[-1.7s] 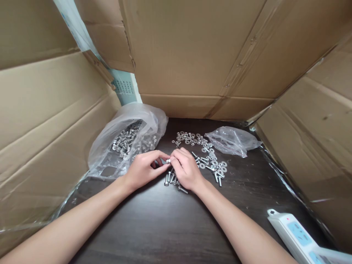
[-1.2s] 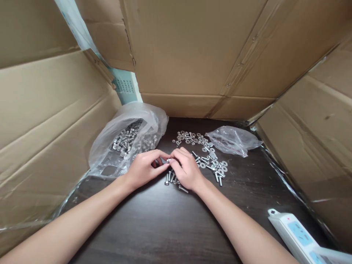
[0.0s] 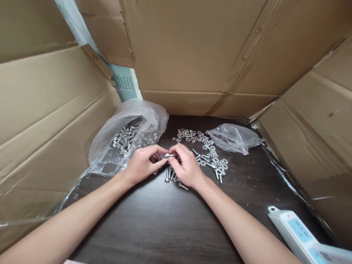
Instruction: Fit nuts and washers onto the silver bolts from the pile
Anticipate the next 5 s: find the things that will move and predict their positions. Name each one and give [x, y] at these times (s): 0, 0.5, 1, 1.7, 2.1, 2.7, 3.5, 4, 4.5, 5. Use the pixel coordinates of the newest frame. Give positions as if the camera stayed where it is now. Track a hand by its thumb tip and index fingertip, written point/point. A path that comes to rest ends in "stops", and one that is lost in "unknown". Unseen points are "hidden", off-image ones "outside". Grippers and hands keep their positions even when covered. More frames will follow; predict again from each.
silver bolt: [169, 155] [169, 156] [169, 156] [169, 157] [167, 157] [167, 156] [169, 157] [167, 158] [130, 128] [129, 132]
small silver nut: [168, 155] [168, 156] [168, 156] [168, 157] [168, 157] [168, 156] [168, 157] [167, 158] [131, 128] [130, 132]
left hand: [167, 158]/[168, 155] [168, 159]/[168, 155] [168, 159]/[168, 156] [168, 159]/[168, 157] [168, 158]/[168, 157] [168, 158]/[168, 156] [167, 159]/[168, 157] [168, 158]/[168, 157] [135, 130]/[130, 138] [131, 134]/[129, 131]
right hand: [171, 156]/[170, 158] [171, 157]/[170, 158] [170, 157]/[169, 160] [170, 156]/[170, 161] [170, 155]/[171, 160] [170, 155]/[170, 159] [170, 156]/[170, 160] [169, 155]/[168, 161] [180, 148]/[187, 160] [175, 154]/[188, 169]

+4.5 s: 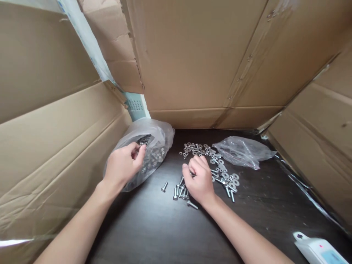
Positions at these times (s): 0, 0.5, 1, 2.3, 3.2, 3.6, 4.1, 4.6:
silver bolt: [164, 186] [164, 186] [164, 186] [169, 174] [174, 166] [174, 173] stops
small silver washer: hidden hidden hidden hidden [181, 163] [181, 163] [183, 173] [182, 173]
left hand: [145, 147]/[140, 155] [141, 150]/[139, 147] [146, 148]/[146, 145] [168, 175]/[165, 179] [172, 171]/[173, 173] [174, 175]/[176, 174] [173, 178]/[174, 177] [172, 175]/[173, 175]
right hand: [187, 163]/[195, 176] [183, 170]/[196, 185] [184, 166]/[199, 184] [179, 164]/[182, 156] [185, 166]/[181, 155] [186, 166]/[181, 163] [183, 171]/[184, 172] [183, 172]/[184, 173]

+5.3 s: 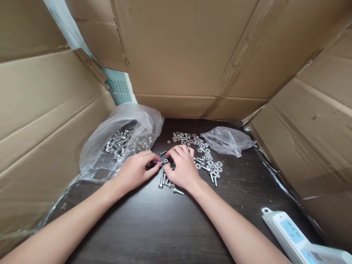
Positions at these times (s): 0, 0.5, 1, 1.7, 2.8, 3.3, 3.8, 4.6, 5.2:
small silver lock washer: hidden hidden hidden hidden [185, 160] [185, 159] [172, 152] [163, 156] [162, 158]
right hand: [168, 162]/[167, 160] [167, 161]/[165, 161] [176, 151]/[173, 153] [189, 139]/[214, 148] [189, 161]/[184, 161] [189, 162]/[186, 160] [175, 154]/[175, 156] [164, 159]/[164, 159] [166, 160]/[161, 159]

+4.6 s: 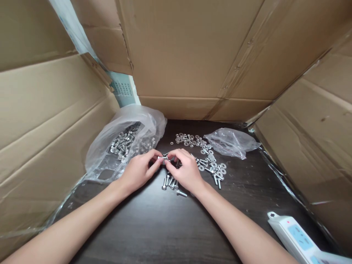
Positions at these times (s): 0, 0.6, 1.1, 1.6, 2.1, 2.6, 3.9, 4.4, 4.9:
small silver lock washer: [166, 158] [166, 159] [166, 159] [166, 159] [163, 160] [159, 159] stops

